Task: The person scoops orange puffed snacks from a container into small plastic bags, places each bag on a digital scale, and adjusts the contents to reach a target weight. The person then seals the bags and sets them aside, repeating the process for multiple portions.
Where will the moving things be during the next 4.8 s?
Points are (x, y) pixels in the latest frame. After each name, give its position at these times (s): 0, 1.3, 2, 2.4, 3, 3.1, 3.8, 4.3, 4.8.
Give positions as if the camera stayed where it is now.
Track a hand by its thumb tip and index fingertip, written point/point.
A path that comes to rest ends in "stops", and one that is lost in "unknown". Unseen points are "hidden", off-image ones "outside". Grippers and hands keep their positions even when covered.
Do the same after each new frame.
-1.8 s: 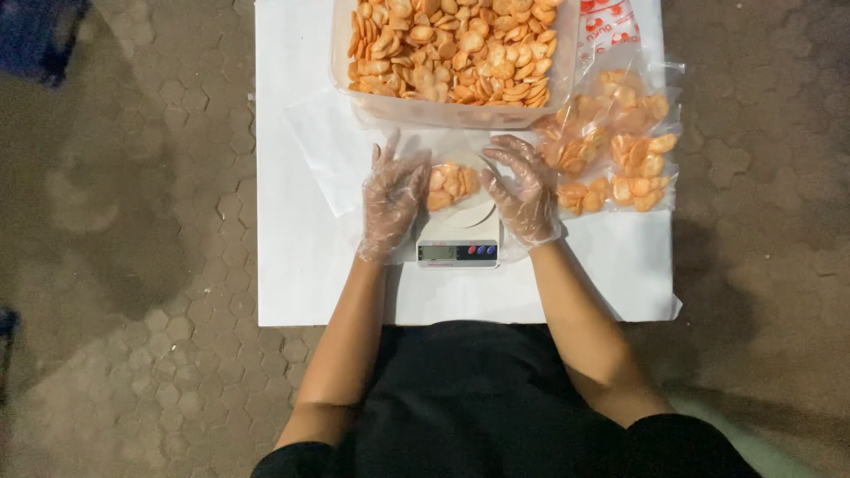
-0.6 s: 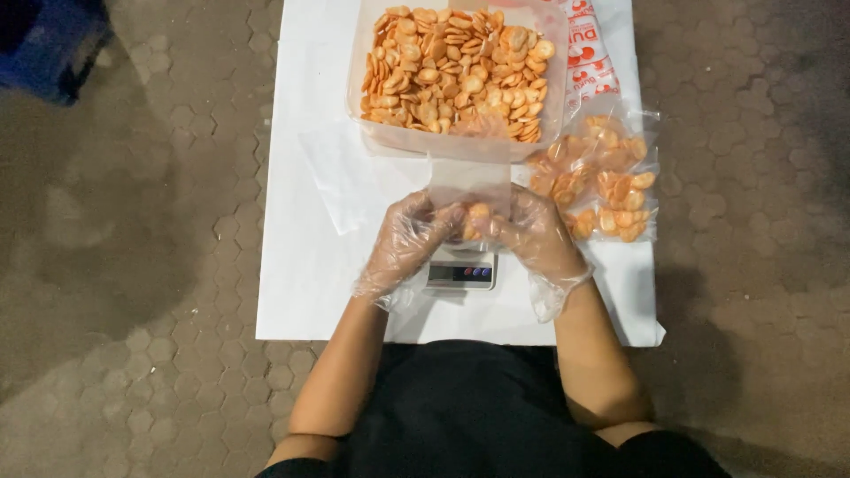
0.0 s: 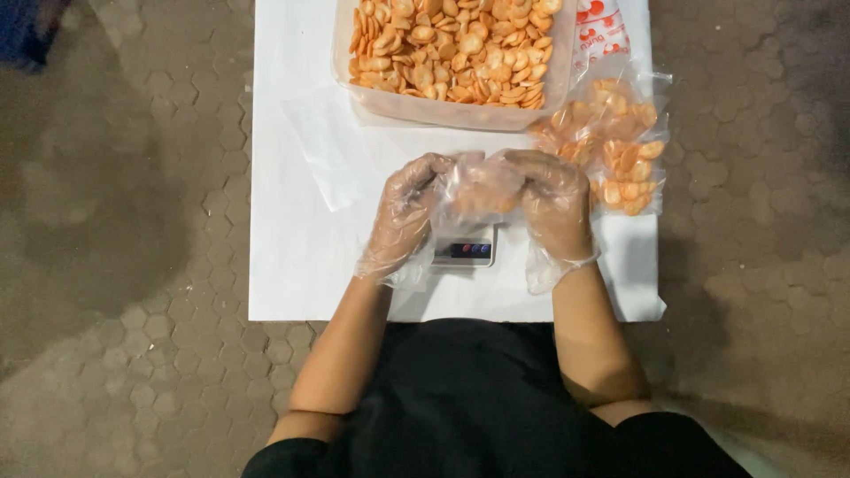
small clear bag filled with orange snacks: (479, 193) (481, 222) (574, 192) (572, 196) (576, 186) stops
empty clear plastic bag: (328, 146) (328, 146) (328, 146) (328, 146) (328, 146) (328, 146) (294, 124) (315, 134) (372, 214)
empty clear plastic bag: hidden hidden hidden hidden hidden hidden (313, 132) (325, 139) (370, 213)
left hand: (467, 182)/(466, 172) (477, 211)/(482, 193) (370, 167)/(367, 155) (343, 180)/(342, 174) (321, 142)/(289, 125) (330, 125)/(275, 94) (290, 111)/(289, 107) (297, 126)/(301, 121) (341, 205)/(341, 200)
right hand: (506, 180)/(504, 174) (499, 212)/(493, 197) (575, 204)/(584, 198) (593, 203)/(595, 204) (585, 258)/(593, 247) (580, 254)/(583, 246) (556, 262)/(553, 259) (568, 251)/(565, 246) (560, 251)/(556, 246)

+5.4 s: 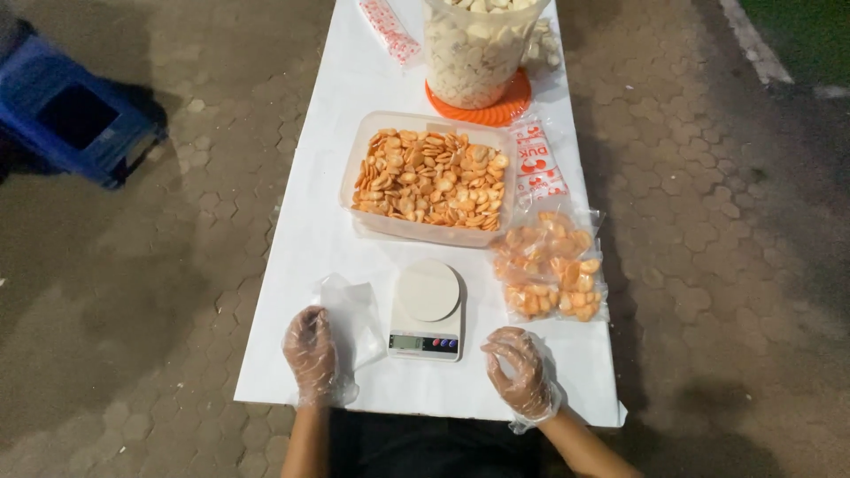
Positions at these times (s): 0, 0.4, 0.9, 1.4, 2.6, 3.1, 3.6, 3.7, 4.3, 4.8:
empty clear plastic bag: (349, 321) (353, 313) (359, 314) (356, 312) (417, 272) (436, 254) (437, 246) (470, 278) (474, 251) (435, 272)
empty clear plastic bag: (349, 321) (354, 313) (351, 321) (338, 325) (373, 289) (390, 261) (368, 234) (367, 217) (327, 253) (327, 253)
left hand: (320, 315)/(321, 310) (325, 312)/(327, 307) (336, 298)/(335, 296) (338, 300)/(334, 297) (387, 267)/(383, 277) (399, 266)/(390, 253) (338, 237)/(345, 239) (318, 237)/(326, 239) (304, 251)/(274, 240) (379, 259)/(382, 252)
right hand: (491, 349)/(486, 348) (491, 350)/(485, 348) (498, 338)/(493, 334) (501, 331)/(498, 329) (433, 313)/(438, 234) (457, 228)/(473, 197) (478, 226)/(491, 228) (488, 224)/(496, 222) (519, 228)/(524, 218) (475, 246)/(489, 245)

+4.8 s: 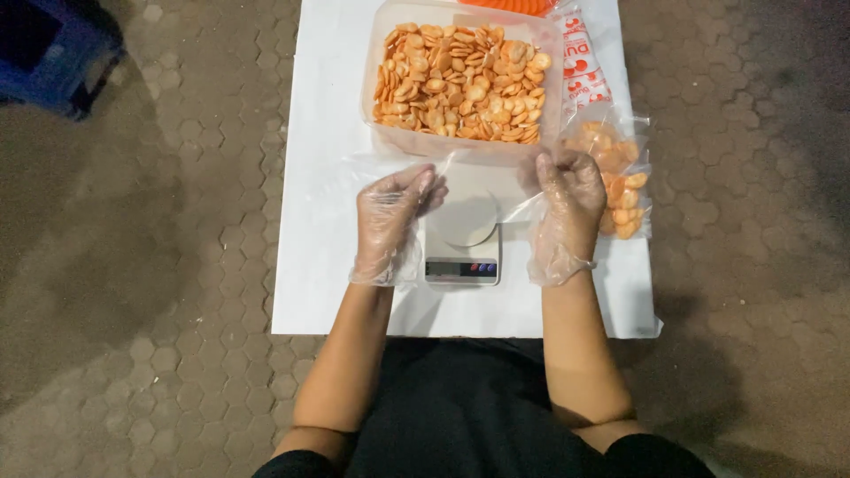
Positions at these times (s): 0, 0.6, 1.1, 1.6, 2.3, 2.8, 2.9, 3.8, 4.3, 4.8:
empty clear plastic bag: (485, 190) (451, 191) (470, 242) (477, 217) (479, 241) (477, 239) (475, 241) (487, 245) stops
left hand: (432, 176)/(430, 169) (438, 162)/(468, 176) (480, 206)/(466, 182) (460, 186)/(464, 179) (477, 196)/(464, 189) (469, 191)/(458, 172) (467, 192)/(454, 172) (495, 223)/(485, 219) (445, 179)/(467, 188) (488, 194)/(487, 197)
right hand: (543, 156)/(557, 154) (450, 200)/(466, 181) (493, 182)/(486, 185) (467, 249)/(486, 164) (495, 192)/(503, 191) (490, 194)/(495, 177) (489, 201)/(501, 163) (510, 181)/(514, 186) (506, 188)/(506, 185) (497, 203)/(493, 205)

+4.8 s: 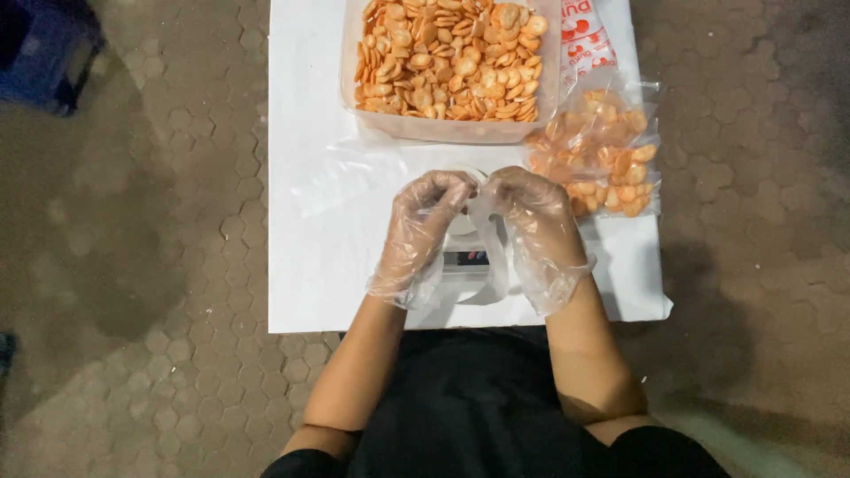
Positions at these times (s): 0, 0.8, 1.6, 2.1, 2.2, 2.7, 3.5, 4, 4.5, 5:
empty clear plastic bag: (486, 242) (475, 246) (462, 241) (447, 253) (430, 270) (430, 186) (406, 161) (405, 165) (393, 191) (399, 149)
left hand: (478, 188)/(477, 190) (474, 196)/(474, 201) (453, 177)/(463, 188) (471, 204)/(476, 212) (494, 218)/(497, 226) (374, 214)/(425, 145) (366, 162)/(388, 141) (362, 168)/(391, 151) (377, 174)/(410, 109) (349, 117)/(381, 101)
right hand: (489, 195)/(485, 196) (483, 195)/(491, 199) (495, 179)/(487, 180) (491, 260)/(460, 241) (485, 303)/(458, 288) (508, 227)/(474, 147) (498, 195)/(502, 154) (497, 195)/(534, 127) (461, 221)/(475, 145) (499, 186)/(533, 116)

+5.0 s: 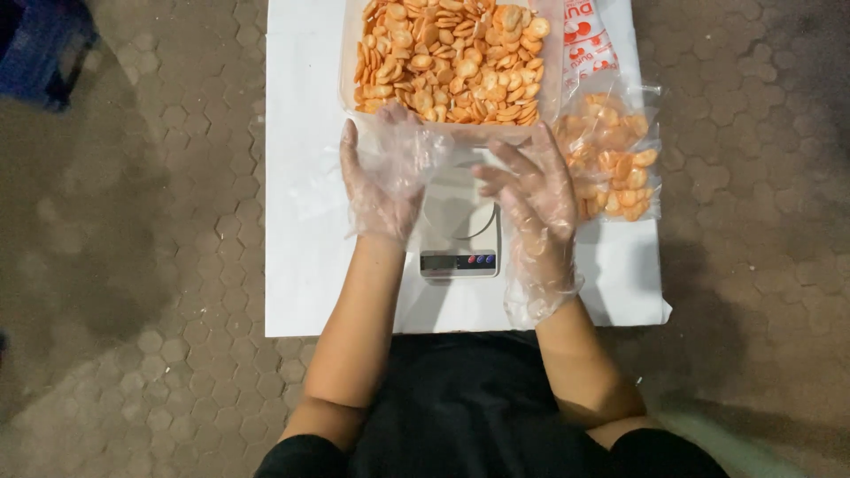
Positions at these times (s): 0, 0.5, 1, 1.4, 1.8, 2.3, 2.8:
empty clear plastic bag: (398, 153) (397, 118) (416, 137) (422, 135) (439, 126) (407, 100) (405, 64)
left hand: (348, 120)/(381, 104) (346, 87)/(378, 73) (364, 85)/(385, 94) (385, 84)/(415, 81) (418, 74)/(428, 53) (372, 62)/(396, 46) (370, 45)/(409, 26)
right hand: (502, 192)/(536, 122) (463, 125)/(462, 116) (438, 136)/(442, 133) (444, 155)/(439, 99) (466, 129)/(466, 99) (501, 82)/(496, 67) (481, 101)/(470, 100)

